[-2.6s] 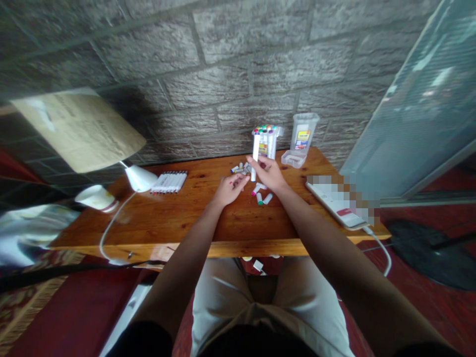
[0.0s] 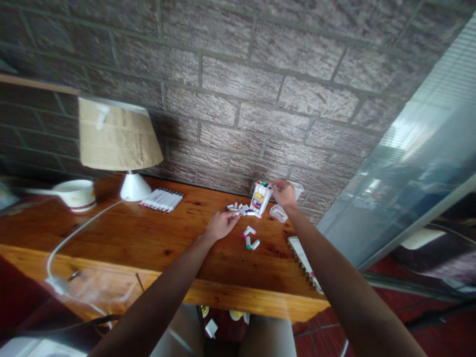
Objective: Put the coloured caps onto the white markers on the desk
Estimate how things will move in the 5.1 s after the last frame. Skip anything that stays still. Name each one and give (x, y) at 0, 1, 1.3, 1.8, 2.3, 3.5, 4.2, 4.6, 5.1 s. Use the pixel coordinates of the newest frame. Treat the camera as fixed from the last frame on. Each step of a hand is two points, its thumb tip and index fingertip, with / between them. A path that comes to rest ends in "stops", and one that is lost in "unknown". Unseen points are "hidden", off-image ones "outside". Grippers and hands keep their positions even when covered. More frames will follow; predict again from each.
white double-ended marker: hidden hidden hidden hidden hidden (193, 204) (213, 216) (217, 217) (241, 216)
left hand: (238, 217)/(237, 222) (224, 216)/(220, 209) (219, 211)/(209, 202) (200, 207)/(189, 203) (201, 208)/(198, 205) (196, 209)/(196, 203) (207, 216)/(215, 214) (219, 220)/(219, 217) (242, 216)/(245, 214)
right hand: (274, 183)/(273, 184) (264, 208)/(261, 218) (265, 208)/(262, 219) (267, 207)/(263, 218) (267, 207)/(263, 217) (257, 215)/(254, 211) (252, 217)/(251, 214) (252, 213)/(251, 212) (238, 217)/(240, 215)

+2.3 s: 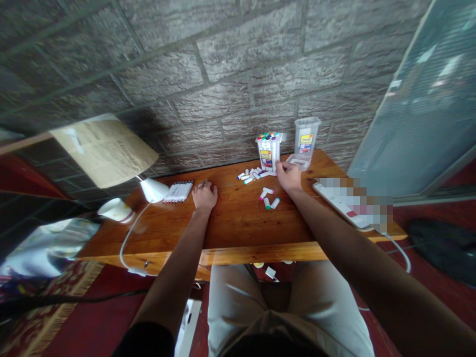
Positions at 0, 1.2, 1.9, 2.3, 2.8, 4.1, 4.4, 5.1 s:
white double-ended marker: hidden (206, 186) (227, 191) (231, 190) (252, 181) (249, 188) (249, 187) (282, 171)
left hand: (214, 187)/(212, 185) (211, 189)/(209, 184) (222, 192)/(229, 188) (233, 192)/(234, 189) (251, 181)/(255, 178) (252, 187)/(253, 191) (254, 191)/(252, 192) (241, 176)/(242, 185)
right hand: (278, 161)/(277, 174) (271, 173)/(268, 170) (267, 177)/(265, 175) (265, 174)/(264, 173) (249, 183)/(251, 180) (249, 181)/(250, 181) (247, 183)/(248, 188) (275, 156)/(271, 165)

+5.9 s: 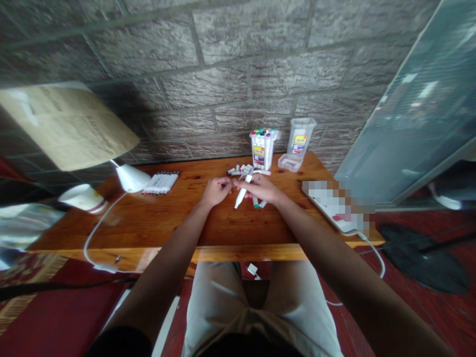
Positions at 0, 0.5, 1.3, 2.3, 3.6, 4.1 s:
left hand: (234, 182)/(232, 191) (236, 181)/(233, 191) (241, 188)/(243, 186) (242, 193)/(242, 192) (241, 190)/(243, 191) (238, 184)/(243, 189)
right hand: (234, 185)/(239, 192) (238, 179)/(243, 187) (234, 180)/(237, 186) (231, 187)/(237, 193) (234, 184)/(239, 181) (237, 179)/(239, 181)

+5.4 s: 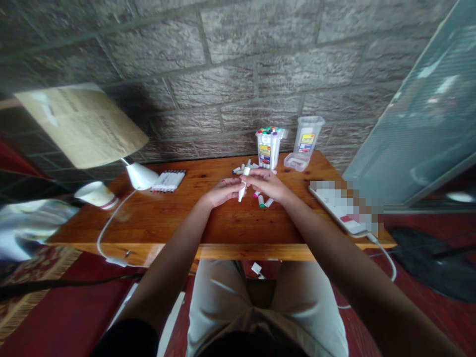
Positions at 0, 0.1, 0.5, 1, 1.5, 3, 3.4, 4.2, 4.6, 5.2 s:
white double-ended marker: (244, 181) (244, 183) (244, 183) (235, 171) (237, 172) (224, 165) (223, 165) (229, 167) (236, 175) (260, 161)
left hand: (245, 185)/(247, 185) (245, 186)/(247, 185) (245, 186)/(248, 186) (238, 172)/(238, 177) (239, 172)/(239, 178) (228, 168)/(227, 165) (227, 167)/(226, 163) (234, 171)/(233, 165) (244, 180)/(245, 176) (243, 180)/(241, 180)
right hand: (242, 178)/(241, 181) (242, 179)/(241, 181) (242, 180)/(239, 180) (258, 167)/(255, 171) (247, 181)/(244, 181) (247, 177)/(242, 176) (247, 174)/(247, 171) (245, 174)/(244, 174) (242, 177)/(240, 178) (260, 155)/(255, 165)

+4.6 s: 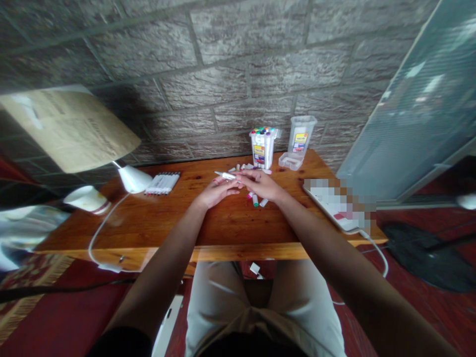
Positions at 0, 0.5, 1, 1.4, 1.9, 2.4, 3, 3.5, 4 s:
white double-ended marker: (231, 177) (253, 162) (252, 162) (263, 160) (227, 175) (218, 171) (226, 176) (228, 180) (231, 179)
left hand: (238, 181)/(239, 177) (238, 182)/(236, 181) (237, 182)/(237, 183) (237, 180)/(236, 183) (234, 173)/(234, 184) (224, 170)/(223, 177) (231, 177)/(230, 179) (236, 178)/(235, 184) (238, 180)/(236, 183)
right hand: (236, 178)/(234, 180) (253, 156)/(249, 166) (253, 153)/(254, 172) (260, 151)/(259, 164) (233, 187)/(236, 185) (253, 174)/(247, 170) (246, 180)/(244, 181) (253, 165)/(252, 161) (248, 164)/(254, 163)

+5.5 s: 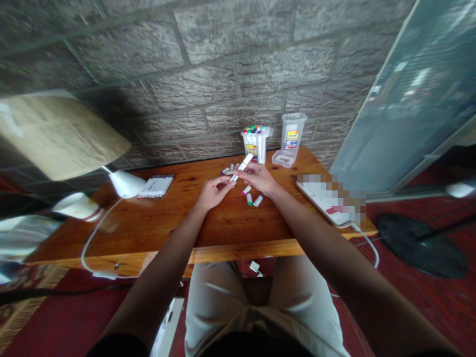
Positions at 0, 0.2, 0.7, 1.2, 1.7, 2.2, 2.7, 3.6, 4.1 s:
white double-ended marker: (241, 169) (243, 169) (263, 161) (270, 167) (259, 177) (234, 185) (233, 180) (237, 174) (263, 130)
white marker cap with pale end: hidden (235, 184) (251, 176) (256, 180) (262, 196) (226, 199) hidden hidden (244, 144)
white marker cap with pale end: (249, 158) (252, 153) (275, 146) (283, 153) (257, 159) (242, 173) (241, 171) (243, 167) (284, 116)
left hand: (236, 184)/(235, 183) (235, 182)/(235, 182) (228, 176)/(231, 183) stops
right hand: (234, 171)/(237, 173) (237, 163)/(240, 168) (285, 135)/(265, 156) (293, 137)/(279, 162) (258, 140)/(251, 161) (238, 160)/(240, 167) (239, 164)/(239, 166) (241, 159)/(243, 163) (274, 118)/(278, 119)

